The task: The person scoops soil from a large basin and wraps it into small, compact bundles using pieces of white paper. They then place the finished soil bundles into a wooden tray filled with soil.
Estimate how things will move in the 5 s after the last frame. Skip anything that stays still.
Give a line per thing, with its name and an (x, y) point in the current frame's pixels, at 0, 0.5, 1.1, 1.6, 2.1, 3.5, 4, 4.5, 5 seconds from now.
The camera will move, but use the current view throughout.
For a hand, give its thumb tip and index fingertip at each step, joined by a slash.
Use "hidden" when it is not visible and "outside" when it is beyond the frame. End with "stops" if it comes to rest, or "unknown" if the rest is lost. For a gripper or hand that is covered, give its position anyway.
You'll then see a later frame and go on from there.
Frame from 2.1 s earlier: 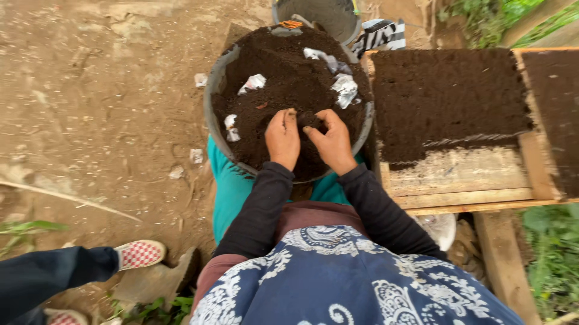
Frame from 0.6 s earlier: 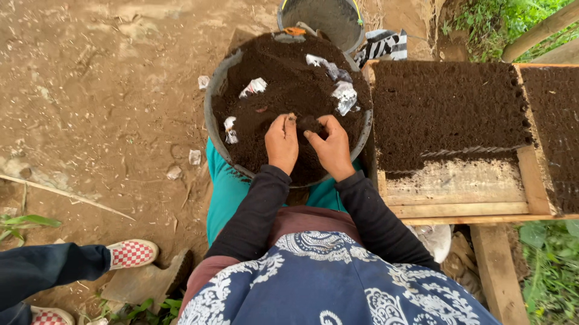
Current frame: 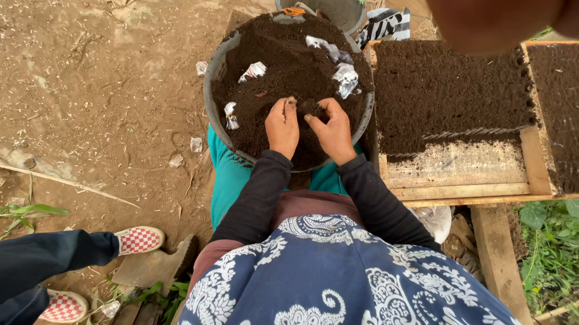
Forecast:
small clear plastic soil bag: (309, 108) (308, 108) (307, 108) (314, 104) (319, 107) (439, 147) hidden hidden hidden
left hand: (288, 101)/(296, 103) (287, 102)/(293, 102) (285, 102)/(292, 102) (291, 105)/(295, 95) (304, 113)/(308, 101) (288, 110)/(291, 106) (283, 109)/(286, 106) (308, 117)/(309, 109) (307, 118)/(305, 125)
right hand: (309, 117)/(316, 111) (312, 117)/(315, 112) (311, 116)/(316, 110) (317, 109)/(324, 104) (321, 111)/(327, 107) (431, 138)/(434, 143) (348, 73)/(348, 71) (350, 88)/(362, 94) (323, 112)/(325, 109)

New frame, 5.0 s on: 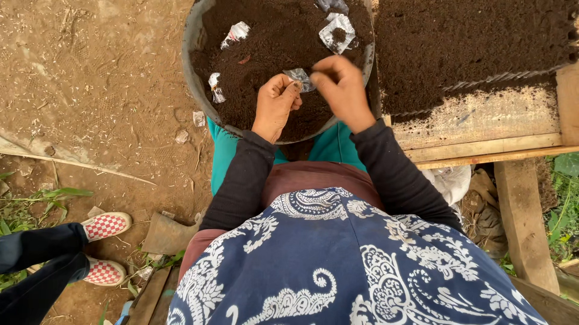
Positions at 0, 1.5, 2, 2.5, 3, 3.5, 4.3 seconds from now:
small clear plastic soil bag: (299, 79) (295, 78) (296, 83) (298, 88) (292, 72) (258, 81) (283, 88)
left hand: (298, 84)/(296, 92) (288, 84)/(286, 85) (295, 95)/(283, 94) (287, 82)/(291, 73) (271, 63)/(280, 73) (243, 63)/(266, 69) (258, 72)/(282, 74)
right hand: (313, 76)/(315, 72) (306, 23)/(307, 19) (312, 70)/(302, 60) (303, 88)/(299, 87) (296, 85)/(300, 87) (292, 119)/(282, 109) (293, 29)/(321, 18)

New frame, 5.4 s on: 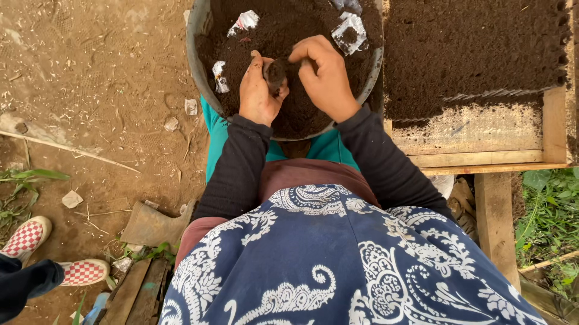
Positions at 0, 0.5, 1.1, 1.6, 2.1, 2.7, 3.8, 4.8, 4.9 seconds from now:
small clear plastic soil bag: (276, 76) (267, 83) (283, 81) (295, 75) (473, 104) hidden hidden hidden hidden
bunch of translucent grey plastic wrappers: hidden hidden hidden hidden hidden hidden (346, 54) (359, 58) (359, 58)
left hand: (255, 57)/(272, 65) (247, 51)/(257, 73) (250, 64)/(276, 67) (261, 57)/(285, 56) (284, 60)/(287, 69) (291, 69)/(295, 72) (309, 81)/(310, 66) (301, 86)/(300, 70) (296, 79)/(302, 75)
right hand: (302, 61)/(289, 60) (278, 74)/(282, 56) (299, 28)/(307, 17) (295, 77)/(304, 73) (470, 102)/(480, 101) (438, 84)/(441, 79) (356, 47)/(358, 61) (314, 85)/(310, 82) (303, 85)/(302, 80)

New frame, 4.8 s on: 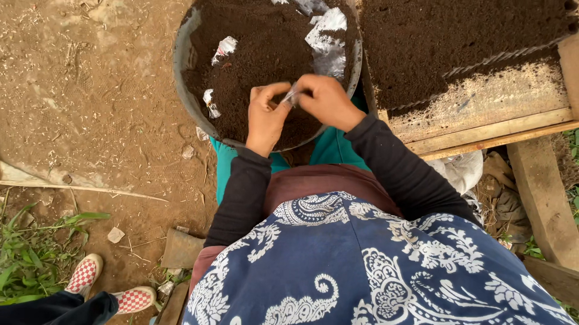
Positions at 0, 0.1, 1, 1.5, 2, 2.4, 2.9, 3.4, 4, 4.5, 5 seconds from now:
small clear plastic soil bag: (291, 96) (284, 91) (274, 80) (282, 87) (280, 95) (258, 94) (270, 96) (265, 92) (259, 99) (273, 82) (480, 70)
left hand: (286, 96)/(282, 82) (279, 91)/(283, 86) (271, 86)/(274, 84) (285, 93)/(291, 78) (261, 75)/(268, 78) (239, 68)/(259, 77) (234, 85)/(261, 86) (240, 79)/(257, 82) (236, 72)/(252, 90) (235, 80)/(259, 71) (259, 67)/(267, 80)
right hand: (298, 93)/(294, 91) (288, 94)/(287, 90) (279, 36)/(285, 28) (286, 61)/(290, 55) (288, 100)/(281, 91) (287, 120)/(303, 99) (277, 48)/(291, 23) (281, 85)/(266, 76) (281, 96)/(277, 86) (266, 86)/(273, 68) (468, 66)/(478, 61)

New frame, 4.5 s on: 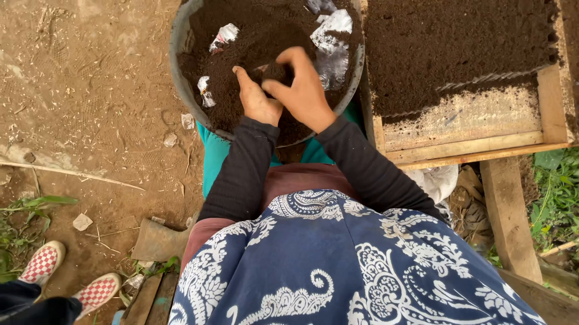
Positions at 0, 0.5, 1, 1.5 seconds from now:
small clear plastic soil bag: (276, 75) (473, 86) (445, 96) hidden
left hand: (236, 68)/(261, 62) (264, 58)/(270, 72) (269, 64)/(270, 73) (258, 67)/(263, 77)
right hand: (271, 78)/(279, 61) (462, 82)/(472, 78) (442, 89)/(444, 86) (346, 55)/(354, 46)

